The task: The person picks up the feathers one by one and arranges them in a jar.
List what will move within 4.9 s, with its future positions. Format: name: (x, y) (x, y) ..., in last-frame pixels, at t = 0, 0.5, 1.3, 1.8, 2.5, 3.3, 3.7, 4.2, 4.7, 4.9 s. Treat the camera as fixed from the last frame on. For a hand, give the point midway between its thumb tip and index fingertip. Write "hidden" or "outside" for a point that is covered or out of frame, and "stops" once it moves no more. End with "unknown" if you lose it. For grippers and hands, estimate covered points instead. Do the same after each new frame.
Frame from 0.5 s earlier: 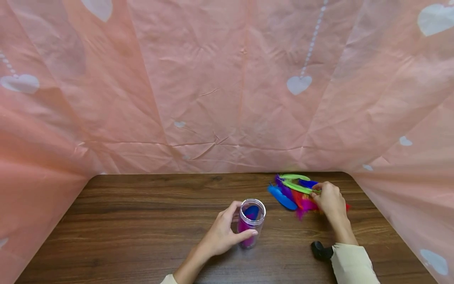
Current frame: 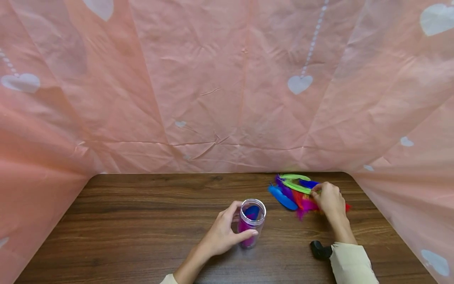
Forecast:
fluffy red feather: (345, 207) (335, 206) (319, 204) (314, 200) (301, 195) (294, 190) (290, 187) (287, 185) (277, 190) (269, 194)
right hand: (317, 193) (317, 191) (318, 186) (317, 182) (315, 177) (308, 170) (306, 165) (304, 165) (293, 168) (284, 171)

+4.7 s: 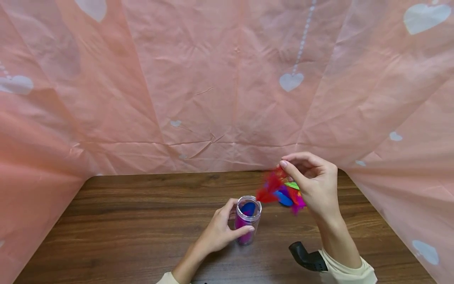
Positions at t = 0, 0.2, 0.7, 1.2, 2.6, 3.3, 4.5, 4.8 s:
fluffy red feather: (271, 185) (264, 190) (253, 194) (250, 201) (257, 211) stops
right hand: (285, 163) (277, 166) (263, 174) (257, 185) (276, 182) (295, 182) (322, 177) (328, 179)

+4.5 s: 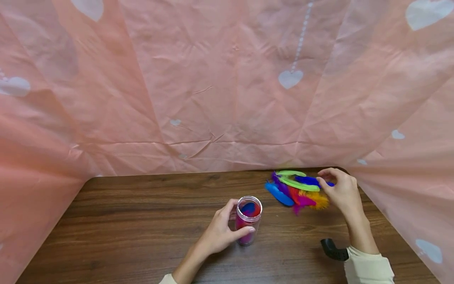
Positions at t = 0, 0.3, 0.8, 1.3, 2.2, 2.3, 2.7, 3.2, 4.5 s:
right hand: (323, 177) (329, 179) (337, 183) (339, 187) (340, 187) (340, 186) (337, 184) (336, 186) (338, 183)

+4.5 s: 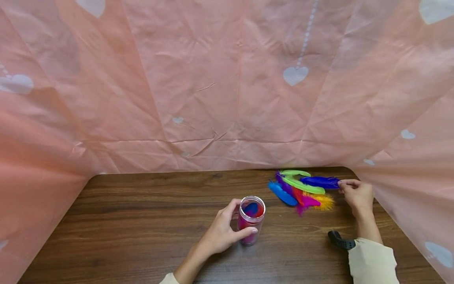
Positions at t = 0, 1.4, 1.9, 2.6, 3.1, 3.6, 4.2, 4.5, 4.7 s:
long dark blue feather: (321, 182) (322, 174) (323, 171) (325, 171) (327, 171) (324, 172) (317, 173) (314, 174) (307, 176)
right hand: (343, 184) (346, 170) (347, 168) (351, 166) (357, 166) (354, 165) (347, 164) (344, 166) (338, 167)

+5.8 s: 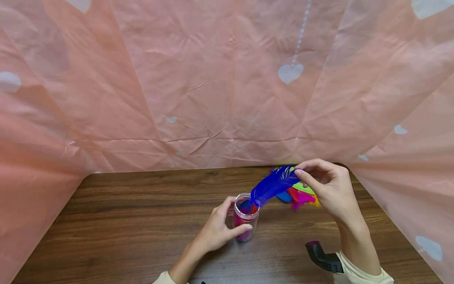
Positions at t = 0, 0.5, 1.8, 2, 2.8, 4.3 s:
long dark blue feather: (274, 185) (258, 186) (246, 206) stops
right hand: (299, 172) (287, 175) (274, 182) (279, 178) (297, 172) (322, 187)

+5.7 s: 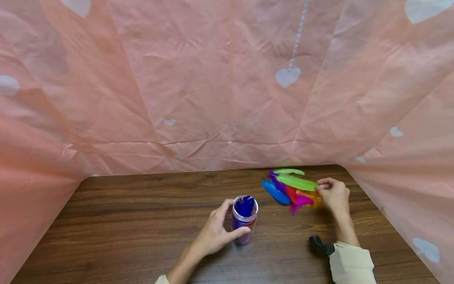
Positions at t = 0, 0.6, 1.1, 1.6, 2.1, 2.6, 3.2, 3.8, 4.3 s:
long lime green feather: (297, 183) (300, 181) (304, 182) (307, 179) (308, 174) (309, 173) (308, 172) (304, 172) (292, 178)
right hand: (322, 186) (325, 180) (327, 177) (328, 170) (332, 164) (335, 162) (335, 160) (334, 160) (323, 165)

